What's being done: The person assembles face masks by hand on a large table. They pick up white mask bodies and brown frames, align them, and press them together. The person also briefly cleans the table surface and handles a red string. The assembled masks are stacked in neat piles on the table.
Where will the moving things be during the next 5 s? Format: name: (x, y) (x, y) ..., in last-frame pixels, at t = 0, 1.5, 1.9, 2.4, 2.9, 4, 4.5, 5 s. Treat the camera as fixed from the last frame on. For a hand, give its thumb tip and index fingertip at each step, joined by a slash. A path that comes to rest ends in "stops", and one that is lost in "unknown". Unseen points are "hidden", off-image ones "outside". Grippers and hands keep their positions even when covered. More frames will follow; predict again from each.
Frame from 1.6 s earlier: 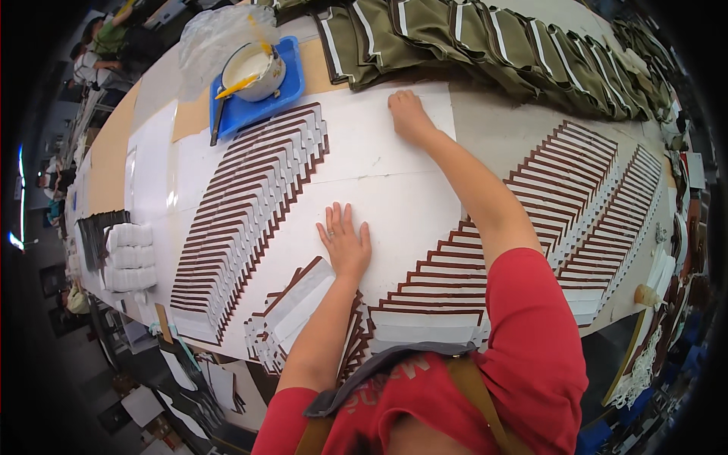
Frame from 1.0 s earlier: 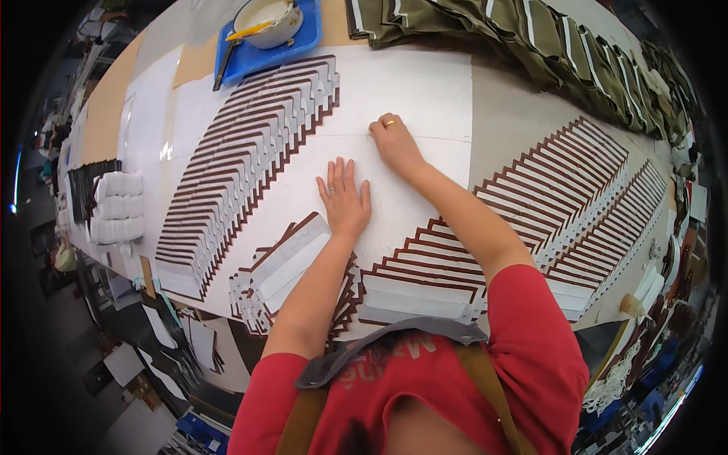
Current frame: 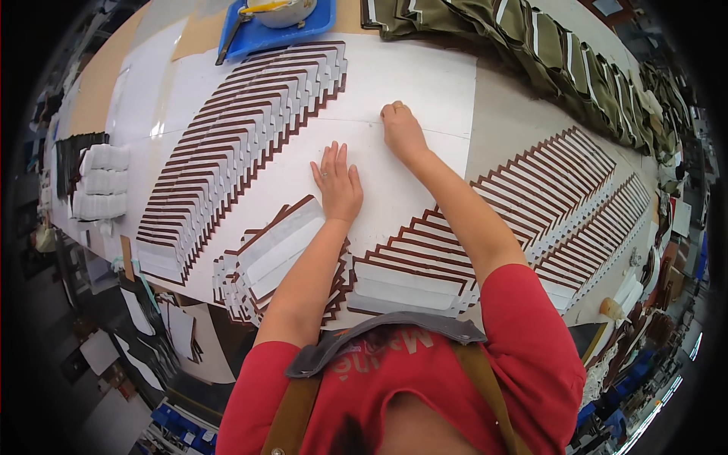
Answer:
left hand: (352, 169)/(343, 146) (358, 168)/(347, 149) (351, 167)/(340, 146) (335, 167)/(321, 147) (291, 188)/(291, 170) (459, 301)/(467, 287) (444, 351)/(450, 343) (335, 343)/(337, 337)
right hand: (393, 121)/(389, 116) (413, 126)/(411, 123) (403, 129)/(404, 125) (381, 137)/(378, 133) (411, 192)/(406, 191) (448, 395)/(447, 392) (424, 405)/(423, 401) (471, 409)/(467, 402)

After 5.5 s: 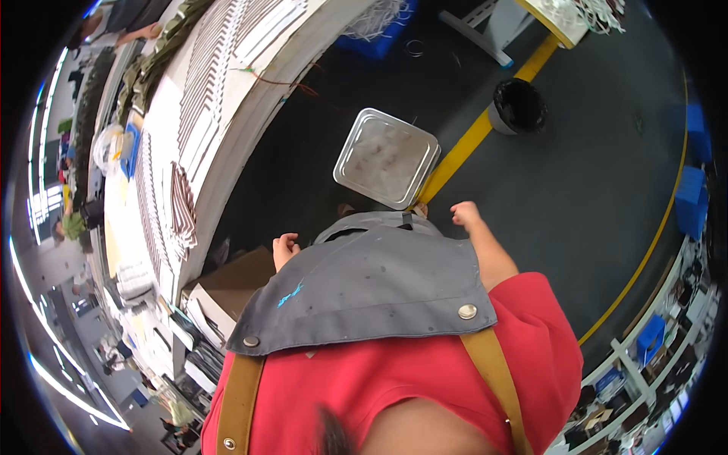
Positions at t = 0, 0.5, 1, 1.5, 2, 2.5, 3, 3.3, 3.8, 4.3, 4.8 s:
red-orange braided string: (284, 83) (284, 83) (279, 90) (265, 71) (365, 8) (323, 50) (315, 71) (317, 68) (316, 71) (314, 74) (338, 44)
green thread snips: (243, 69) (243, 69) (243, 69) (270, 16) outside (351, 43) hidden hidden hidden hidden hidden
left hand: (296, 244)/(294, 236) (274, 166)/(276, 158) (244, 115)/(247, 102) (234, 73)/(236, 71) outside (351, 59)/(355, 52) (305, 78)/(297, 68) (298, 87)/(292, 77) (298, 86)/(294, 81) (298, 81)/(292, 76) (318, 66)/(313, 55)
right hand: (455, 208)/(449, 207) (424, 168)/(425, 165) (285, 93)/(289, 85) (291, 69)/(294, 73) (488, 67)/(491, 73) (353, 39)/(353, 53) (347, 50)/(341, 48) (311, 48)/(301, 45) (301, 71)/(295, 70) (322, 59)/(320, 58) (360, 29)/(360, 32)

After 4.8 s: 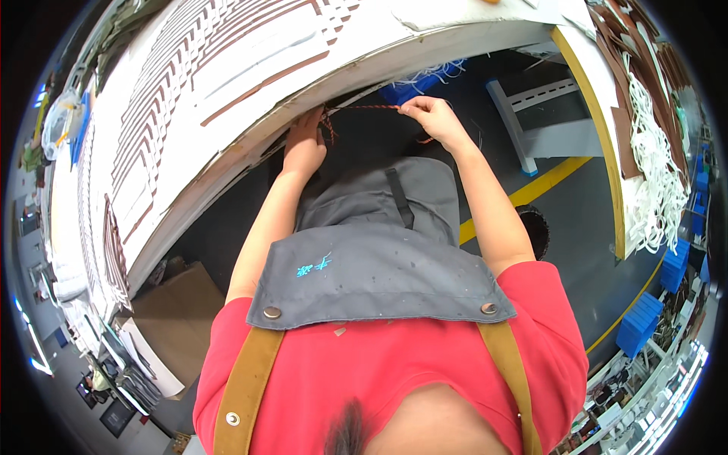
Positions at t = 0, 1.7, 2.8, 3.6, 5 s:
red-orange braided string: (362, 108) (468, 115) hidden (421, 74) (436, 78)
left hand: (318, 130)/(320, 108) (344, 118)/(344, 106) (401, 49)/(395, 42) (404, 38)/(399, 33) (436, 74)/(437, 75)
right hand: (407, 107)/(403, 109) (595, 148)/(586, 137) (430, 74)/(421, 77) (437, 75)/(430, 70) (456, 83)/(453, 87)

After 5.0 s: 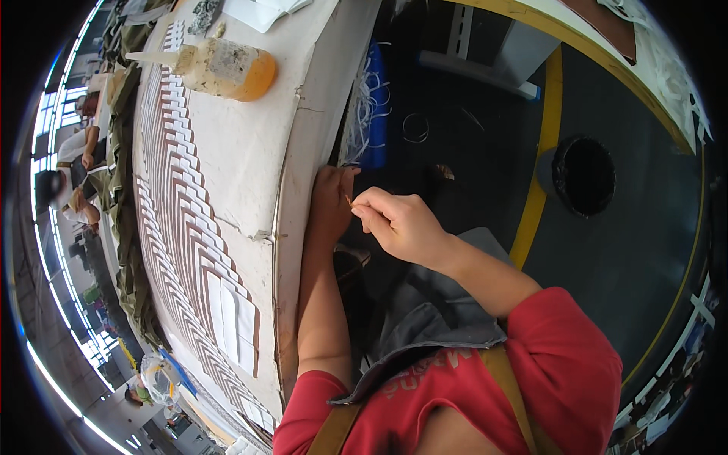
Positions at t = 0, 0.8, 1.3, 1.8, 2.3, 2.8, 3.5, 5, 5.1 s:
red-orange braided string: (348, 200) (340, 164) (337, 160) (361, 191) (365, 187) (366, 194) hidden (346, 170) (352, 169)
left hand: (350, 177)/(354, 171) (331, 174)/(337, 164) (325, 173)/(326, 162) (357, 210)/(361, 196) (352, 180)/(358, 184) (353, 180)/(358, 180) (354, 182)/(348, 181) (322, 168)/(317, 166) (323, 166)/(320, 164)
right hand: (359, 211)/(363, 212) (344, 159)/(332, 154) (354, 153)/(350, 148) (370, 184)/(367, 189) (372, 187)/(372, 191) (377, 194)/(379, 190) (353, 178)/(352, 181) (373, 174)/(369, 175) (378, 171)/(375, 172)

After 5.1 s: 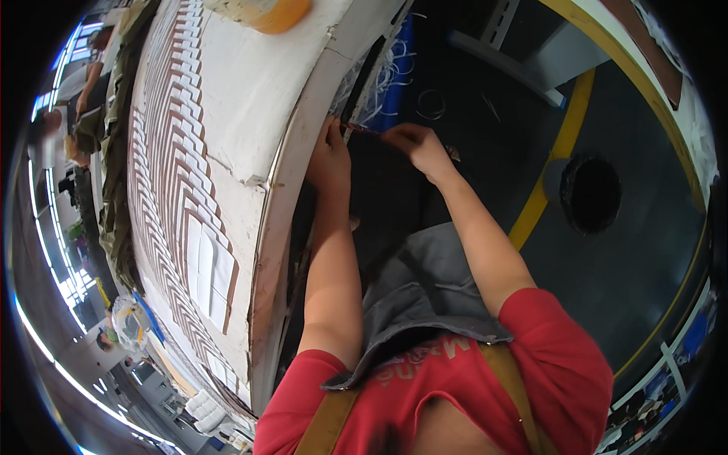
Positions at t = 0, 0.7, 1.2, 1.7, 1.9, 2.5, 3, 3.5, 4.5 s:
white mask panel with brown edges: hidden hidden (218, 393) (218, 393) (214, 393) (209, 382) (176, 360) (139, 284) (100, 329)
white mask panel with brown edges: hidden hidden hidden hidden hidden (244, 393) (238, 383) (182, 405) (142, 326)
left hand: (332, 121)/(328, 119) (416, 290)/(413, 274) (286, 406)/(287, 394) (241, 418)/(241, 412) (241, 411)/(236, 409) (249, 401)/(249, 403) (249, 411)/(251, 410) (185, 429)/(184, 425) (137, 352)/(135, 348)
right hand: (389, 138)/(385, 138) (405, 262)/(398, 266) (268, 415)/(272, 421) (243, 409)/(231, 405) (213, 366)/(208, 353) (200, 348)/(202, 345) (174, 319)/(176, 317) (149, 235)/(152, 231) (141, 290)/(149, 292)

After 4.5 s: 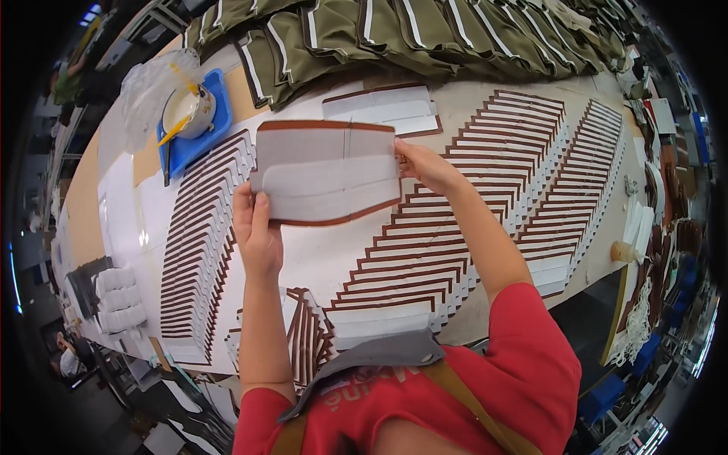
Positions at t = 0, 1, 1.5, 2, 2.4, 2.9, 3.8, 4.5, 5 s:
white mask panel with brown edges: (384, 108) (384, 108) (384, 108) (384, 108) (384, 108) (384, 108) (371, 85) stops
white mask panel with brown edges: (326, 172) (375, 125) (375, 124) (381, 123) (374, 124) (383, 120) (379, 123) stops
left hand: (260, 195)/(260, 180) (327, 137)/(316, 137) (322, 134)/(316, 138) (357, 137)/(355, 121) (374, 146)/(372, 128) stops
right hand: (393, 144)/(384, 155) (422, 107)/(429, 111) (423, 107)/(430, 110) (423, 111)/(435, 110) (354, 95)/(354, 93) (327, 102)/(326, 98) (432, 103)/(434, 105) stops

